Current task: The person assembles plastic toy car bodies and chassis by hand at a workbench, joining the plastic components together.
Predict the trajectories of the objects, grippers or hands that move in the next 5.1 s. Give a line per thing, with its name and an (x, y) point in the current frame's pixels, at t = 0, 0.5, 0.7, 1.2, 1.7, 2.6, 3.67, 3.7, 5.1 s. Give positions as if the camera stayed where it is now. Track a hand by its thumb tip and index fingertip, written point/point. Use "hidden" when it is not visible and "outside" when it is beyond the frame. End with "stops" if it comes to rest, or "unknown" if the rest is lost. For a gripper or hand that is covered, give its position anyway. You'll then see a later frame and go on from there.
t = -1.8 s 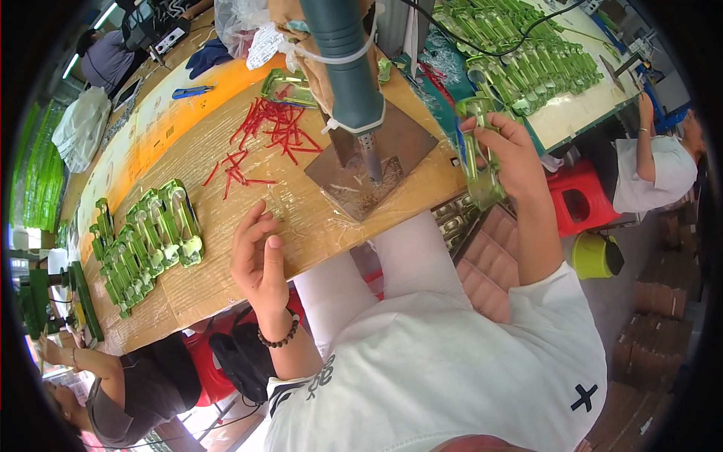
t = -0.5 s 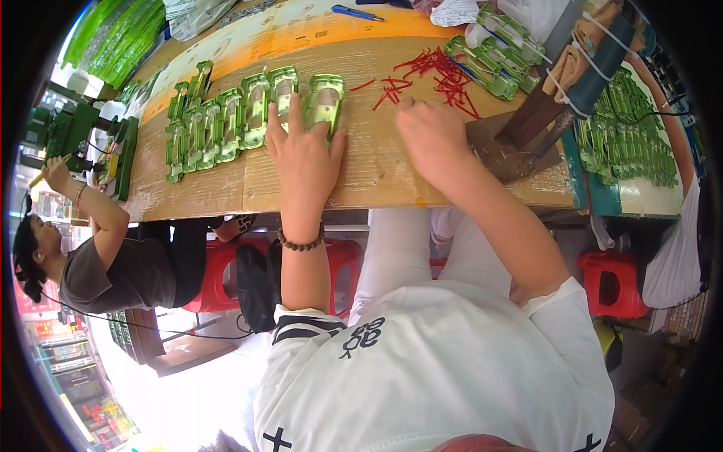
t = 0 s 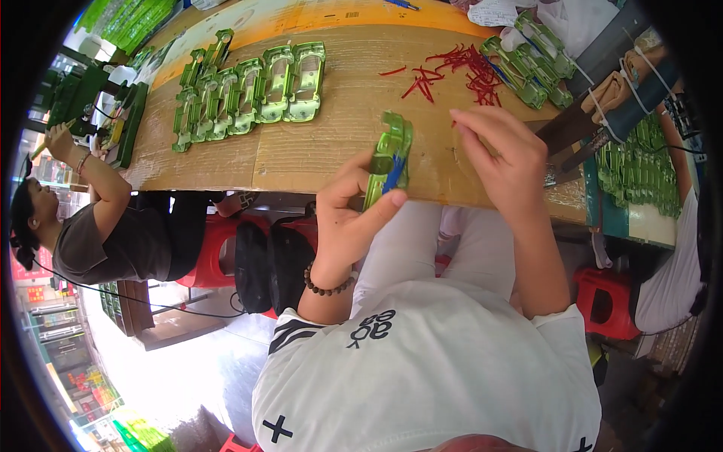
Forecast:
green toy car body: (390, 160) (452, 204) (452, 205) (470, 214) (514, 240) (577, 209) (576, 213) (576, 214) (587, 211)
small red plastic strip: (454, 122) (474, 169) (476, 174) hidden hidden hidden hidden hidden hidden
left hand: (399, 194)/(384, 192) (452, 240)/(441, 237) (453, 241)/(440, 232) (466, 253)/(444, 238) (486, 294)/(498, 239) (455, 158)/(446, 143) stops
right hand: (468, 135)/(461, 115) (485, 193)/(482, 167) (490, 193)/(483, 172) (463, 239)/(504, 190) (529, 245)/(529, 202) (562, 179)/(532, 166) (566, 177)/(545, 169) (566, 176)/(549, 170) (584, 177)/(566, 165)

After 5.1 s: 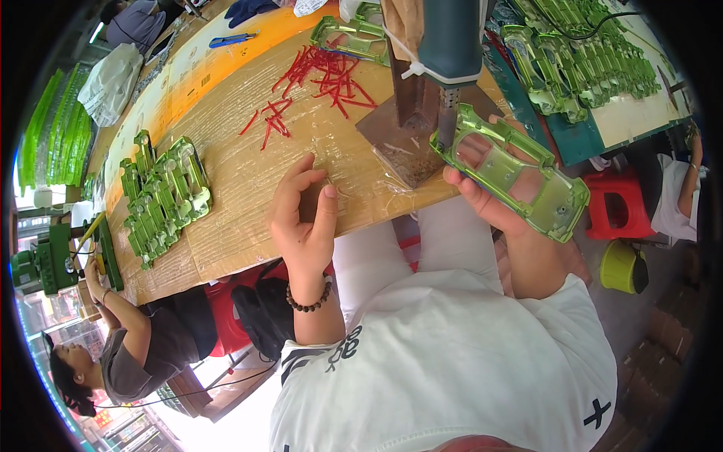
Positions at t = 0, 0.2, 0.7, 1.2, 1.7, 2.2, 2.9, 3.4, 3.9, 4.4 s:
green toy car body: (509, 172) (513, 174) (536, 131) (381, 6) (374, 10) stops
green toy car body: (192, 177) (192, 177) (192, 177) (192, 177) (192, 177) (188, 162) (180, 215) (221, 249) (263, 263) (268, 274)
small red plastic strip: hidden hidden hidden hidden hidden hidden hidden (243, 154) (239, 217) (273, 247)
left hand: (330, 185)/(320, 175) (331, 184)/(321, 174) (334, 186)/(321, 174) (335, 183)/(321, 173) (338, 183)/(327, 174) (222, 166)/(191, 163) (201, 222)/(203, 221) (250, 263)/(253, 260) (289, 283)/(292, 276) (314, 284)/(306, 279)
right hand: (503, 118)/(462, 121) (505, 119)/(465, 127) (552, 94)/(510, 84) outside (493, 13)/outside (268, 161)/(258, 155) (255, 126)/(260, 125) (235, 143)/(227, 140) (276, 211)/(237, 229) (286, 247)/(257, 239)

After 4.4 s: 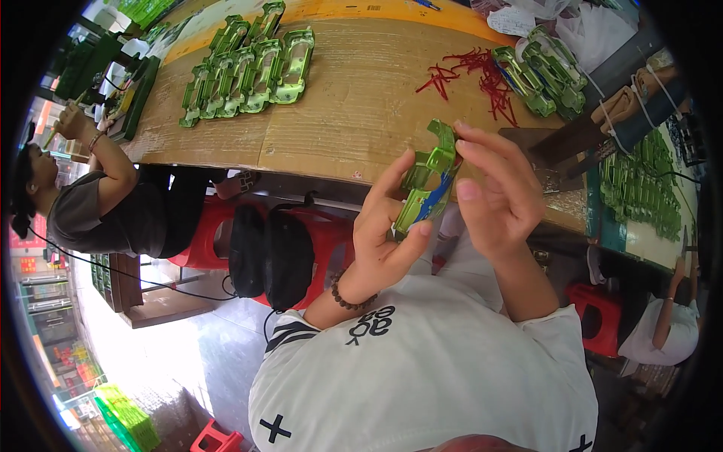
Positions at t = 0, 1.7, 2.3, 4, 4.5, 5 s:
green toy car body: (429, 181) (524, 244) (576, 219) (583, 223) stops
left hand: (428, 222)/(416, 215) (461, 245)/(455, 214) (469, 168)/(462, 165) stops
right hand: (457, 171)/(462, 145) (536, 215)/(516, 195) (574, 183)/(540, 172) (587, 188)/(571, 182) (589, 189)/(572, 182) (586, 192)/(559, 175)

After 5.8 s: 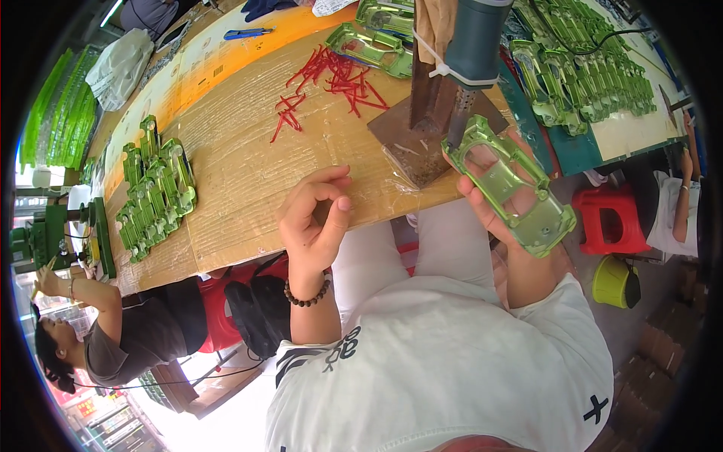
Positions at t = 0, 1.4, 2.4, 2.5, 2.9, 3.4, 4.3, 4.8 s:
green toy car body: (508, 186) (499, 71) (532, 65) (548, 70) (557, 62) hidden hidden hidden
green toy car body: (180, 176) (180, 176) (180, 176) (180, 176) (180, 176) (180, 176) (249, 238) (298, 243)
small red plastic strip: hidden hidden hidden hidden hidden hidden (266, 190) (293, 192)
left hand: (346, 196)/(341, 196) (338, 197)/(335, 198) (332, 196)/(330, 193) (335, 195)/(333, 192) (333, 191)/(332, 189) (241, 186)/(225, 183) (277, 256)/(279, 251) (330, 270)/(322, 262)
right hand: (514, 132)/(474, 138) (498, 90)/(508, 74) (528, 90)/(534, 78) (535, 89)/(542, 77) (545, 76)/(554, 69) (382, 236)/(388, 230) (286, 180)/(249, 182) (330, 201)/(291, 202)

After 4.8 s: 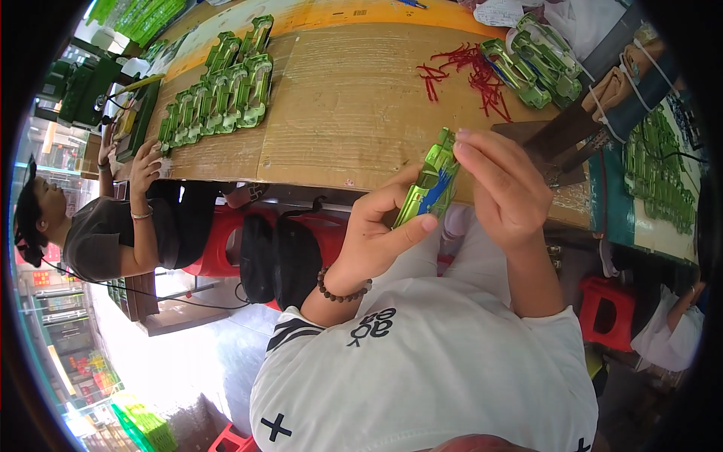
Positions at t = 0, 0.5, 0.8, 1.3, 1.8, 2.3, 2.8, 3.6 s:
green toy car body: (429, 184) (441, 186) (443, 192) (461, 211) (462, 227) (465, 220) (554, 232) (582, 213)
small red plastic strip: (458, 138) (470, 157) (471, 173) (487, 203) (489, 226) (488, 221) hidden hidden
left hand: (433, 225)/(425, 215) (446, 234)/(425, 223) (447, 237)/(428, 228) (454, 255)/(437, 239) (452, 276)/(443, 245) (457, 270)/(448, 247) (448, 199)/(448, 172) (469, 181)/(465, 172)
right hand: (475, 163)/(463, 143) (473, 188)/(477, 160) (445, 201)/(478, 161) (448, 246)/(490, 201) (444, 272)/(491, 229) (449, 257)/(491, 212) (556, 207)/(532, 189) (573, 189)/(541, 167)

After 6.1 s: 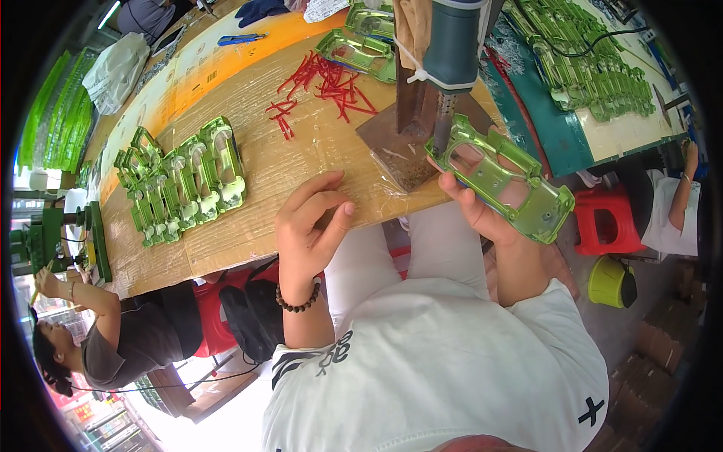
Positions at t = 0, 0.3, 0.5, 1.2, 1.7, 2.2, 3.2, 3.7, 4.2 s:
green toy car body: (499, 179) (495, 182) (500, 188) (527, 72) hidden hidden hidden hidden hidden
green toy car body: (226, 162) (226, 162) (226, 162) (226, 162) (226, 162) (246, 168) (259, 234) (287, 241) (295, 253)
small red plastic strip: hidden hidden hidden hidden hidden hidden (277, 189) (286, 214) (305, 226)
left hand: (350, 206)/(344, 199) (353, 205)/(346, 200) (347, 206)/(340, 201) (349, 201)/(340, 197) (269, 187)/(258, 184) (262, 185)/(248, 189) (287, 260)/(274, 269) (316, 273)/(303, 280) (339, 281)/(319, 278)
right hand: (499, 135)/(447, 134) (502, 137)/(466, 139) (522, 145)/(483, 141) (537, 66)/(545, 60) (518, 189)/(528, 192) (305, 121)/(307, 123) (296, 180)/(268, 177) (309, 211)/(274, 210) (310, 257)/(302, 222)

